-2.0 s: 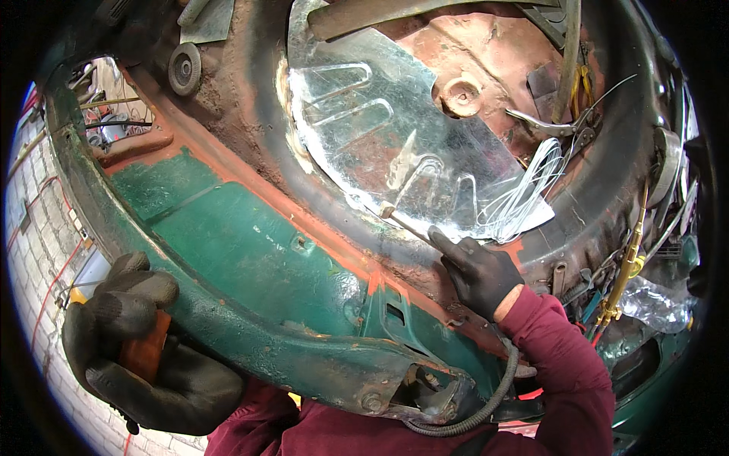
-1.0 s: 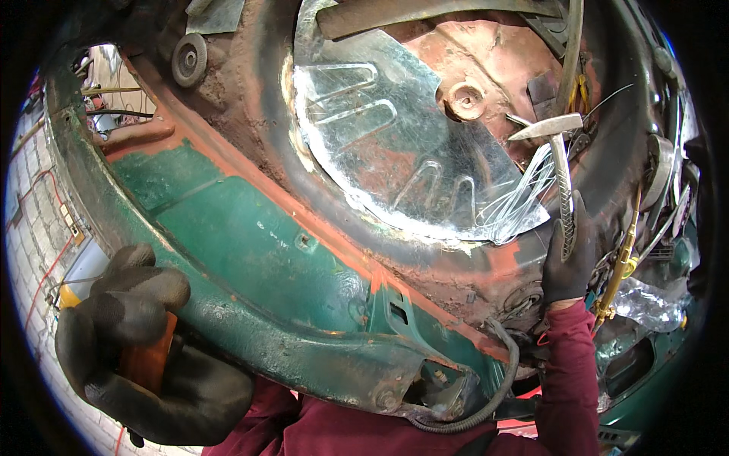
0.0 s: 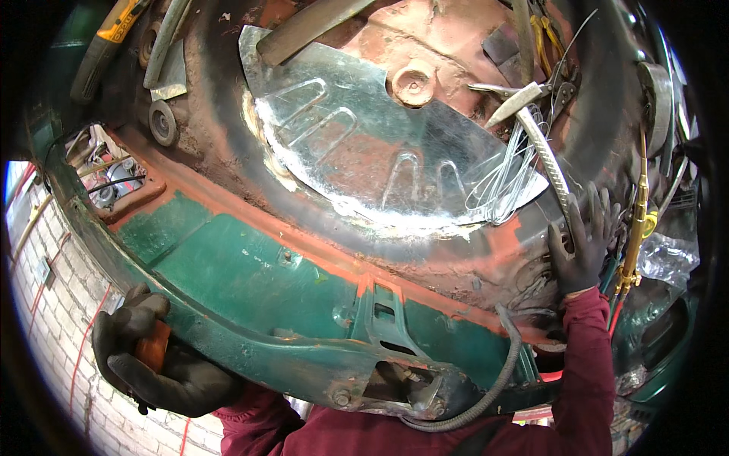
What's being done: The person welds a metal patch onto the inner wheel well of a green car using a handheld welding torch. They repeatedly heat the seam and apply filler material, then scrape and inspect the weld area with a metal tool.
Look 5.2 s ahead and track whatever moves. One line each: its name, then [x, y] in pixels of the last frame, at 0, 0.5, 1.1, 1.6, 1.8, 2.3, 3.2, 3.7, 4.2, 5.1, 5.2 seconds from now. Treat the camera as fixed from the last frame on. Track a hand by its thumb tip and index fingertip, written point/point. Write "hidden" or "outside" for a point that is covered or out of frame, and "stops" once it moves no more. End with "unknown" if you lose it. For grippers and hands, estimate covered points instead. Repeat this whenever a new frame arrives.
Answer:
metal hammer with ribbed handle: [540, 146] [540, 146] [540, 146] [540, 146] [540, 146] [540, 146] [540, 146] [540, 146] [540, 146] [543, 174] [540, 169]
orange lighter: [154, 345] [153, 344] [155, 329] hidden hidden hidden hidden hidden [577, 303] [567, 325] [567, 325]
left hand: [130, 378]/[98, 309] [148, 355]/[103, 345] [111, 328]/[107, 276] [120, 273]/[114, 241] [123, 256]/[122, 225] outside outside outside [544, 243]/[549, 202] [519, 152]/[531, 142] [516, 146]/[526, 138]
right hand: [559, 226]/[571, 194] [560, 219]/[569, 189] [555, 210]/[565, 178] [545, 206]/[560, 165] [551, 255]/[574, 209] [547, 361]/[578, 339] [554, 346]/[577, 318] [540, 360]/[569, 338] [559, 369]/[581, 352] [555, 371]/[580, 364] [555, 371]/[581, 364]

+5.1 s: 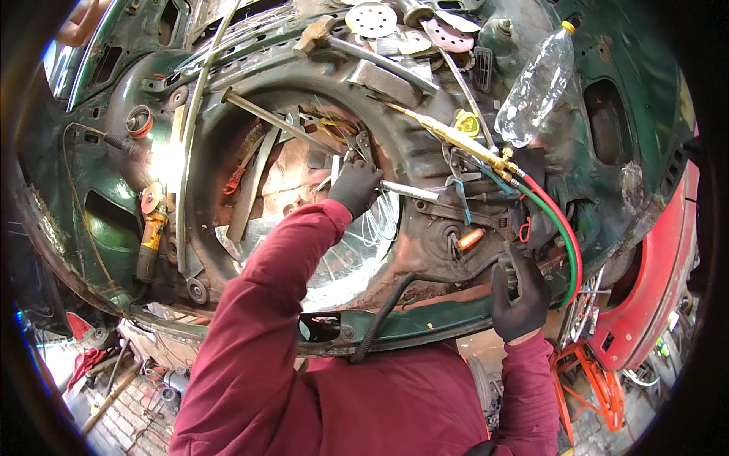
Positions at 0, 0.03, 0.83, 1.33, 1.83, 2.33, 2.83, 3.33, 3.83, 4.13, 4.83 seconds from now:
metal hammer with ribbed handle: [390, 186] [388, 185] [276, 115] stops
orange lighter: [470, 239] [470, 239] [470, 239] [475, 227] [473, 229] [471, 231] [438, 204] [256, 181] [199, 259] [375, 378] [502, 434]
brass welding torch: [461, 140] [461, 140] [461, 140] [461, 140] [461, 140] [461, 140] [461, 140] [476, 141] [499, 145] [530, 216] [494, 330]
left hand: [376, 189]/[376, 178] [375, 188]/[375, 178] [340, 139]/[324, 136] [469, 237]/[467, 226] [470, 237]/[470, 232] [460, 231]/[462, 226] [442, 214]/[437, 206] [283, 199]/[291, 191] [274, 256]/[271, 234] [442, 332]/[443, 301] [524, 368]/[522, 352]
right hand: [500, 270]/[512, 243] [499, 270]/[512, 243] [501, 268]/[514, 240] [499, 266]/[511, 238] [503, 268]/[510, 241] [500, 265]/[511, 240] [504, 254]/[516, 221] [512, 183]/[517, 160] [553, 194]/[556, 179] [568, 294]/[586, 268] [509, 418]/[537, 371]

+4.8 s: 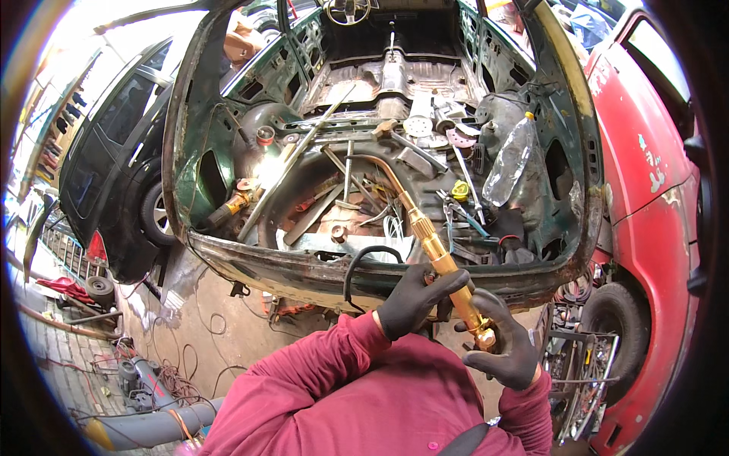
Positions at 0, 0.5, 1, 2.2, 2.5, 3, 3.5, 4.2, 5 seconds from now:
orange lighter: [429, 278] [393, 264] [303, 214] [326, 204] [318, 207] [399, 262] [411, 275] [439, 253] [482, 199]
brass welding torch: [442, 262] [446, 274] [413, 282] [416, 263] [416, 261] [413, 243] [434, 264] [451, 233] [469, 98]
left hand: [460, 274]/[466, 285] [416, 253]/[425, 256] [288, 191]/[305, 184] [309, 185]/[329, 192] [326, 199]/[334, 199] [431, 256]/[431, 276] [439, 279]/[446, 290] [466, 258]/[466, 262] [506, 208]/[479, 140]
right hand: [461, 362]/[480, 296] [458, 358]/[473, 330] [444, 364]/[446, 337] [444, 343]/[451, 313] [444, 337]/[448, 310] [428, 322]/[439, 292] [478, 354]/[488, 322] [526, 284]/[511, 297] [524, 87]/[534, 114]

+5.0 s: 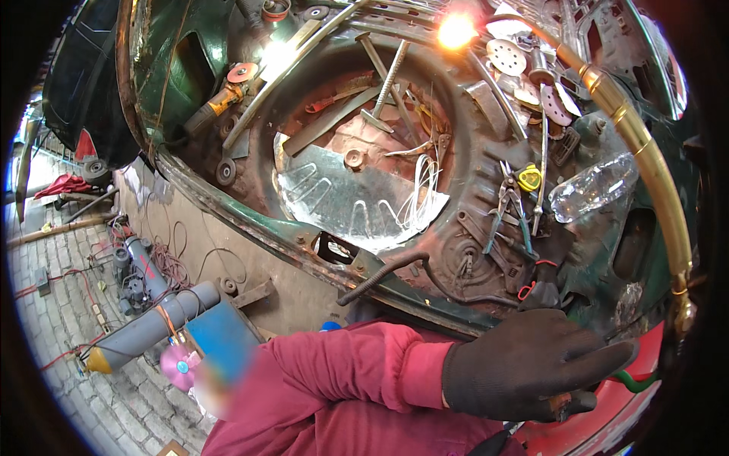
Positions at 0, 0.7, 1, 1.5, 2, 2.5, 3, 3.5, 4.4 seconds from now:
orange lighter: [558, 405] [532, 297] [522, 294] [513, 297] [512, 299] [516, 298] [512, 256] [507, 229] [507, 229]
brass welding torch: [652, 165] [498, 216] [491, 218] [484, 223] [484, 222] [489, 222] [512, 224] [535, 225] [562, 212]
coil of silver filler wire: [421, 192] [421, 192] [421, 192] [421, 192] [421, 192] [421, 192] [421, 192] [421, 192] [387, 152]
left hand: [568, 403]/[629, 336] [536, 303]/[552, 239] [520, 297]/[539, 244] [510, 305]/[533, 244] [509, 308]/[531, 250] [516, 299]/[537, 253] [512, 275]/[511, 239] [475, 212]/[464, 199] [398, 159]/[378, 157]

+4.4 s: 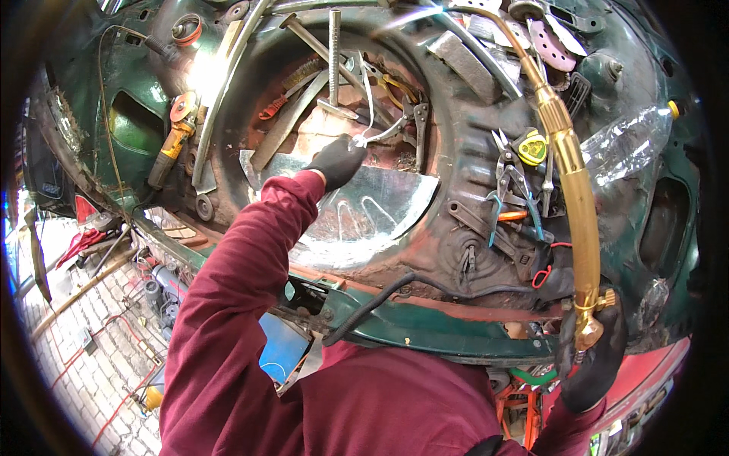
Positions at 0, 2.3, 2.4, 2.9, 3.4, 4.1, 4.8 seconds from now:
brass welding torch: [578, 199] [454, 75] [430, 127] [392, 236] [397, 249] [398, 235] [495, 182]
coil of silver filler wire: [355, 142] [179, 230] [182, 234] [190, 232] [197, 231] [259, 218] [176, 249]
left hand: [368, 149]/[350, 148] [265, 249]/[271, 244] [263, 254]/[267, 252] [270, 253]/[276, 255] [277, 251]/[274, 255] [265, 219]/[268, 216] [195, 259]/[175, 229]
right hand: [587, 320]/[600, 300] [522, 122]/[544, 119] [501, 145]/[520, 157] [445, 246]/[452, 250] [441, 250]/[452, 258] [446, 241]/[450, 253] [563, 283]/[544, 279]

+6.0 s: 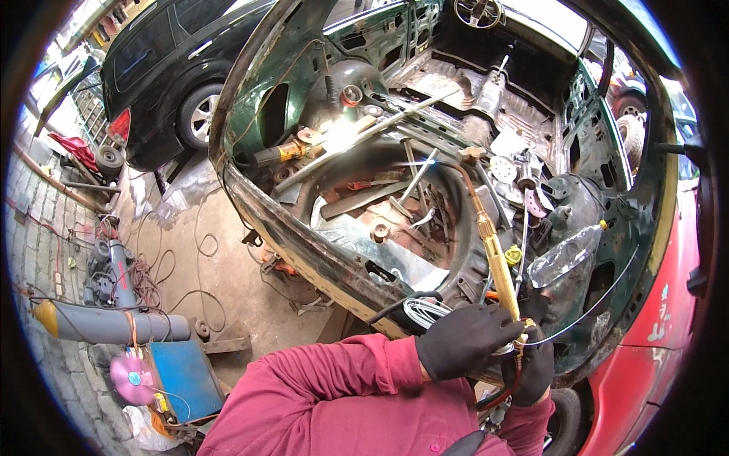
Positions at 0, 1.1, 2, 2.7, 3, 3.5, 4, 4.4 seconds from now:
brass welding torch: [498, 264] [506, 273] [505, 260] [511, 248] [510, 247] [509, 248] [507, 246] [553, 237]
coil of silver filler wire: [431, 313] [438, 317] [441, 302] [448, 284] [446, 281] [445, 281] [445, 280] hidden
left hand: [497, 362]/[525, 320] [510, 366]/[530, 331] [516, 357]/[528, 316] [514, 330]/[538, 289] [509, 327]/[536, 285] [510, 322]/[535, 287] [514, 325]/[534, 285] [445, 191]/[444, 147]
right hand: [527, 331]/[513, 331] [533, 338]/[519, 337] [537, 319]/[520, 325] [545, 304]/[528, 308] [548, 295]/[526, 304] [544, 296]/[527, 307] [545, 293]/[527, 303] [584, 299]/[587, 281]

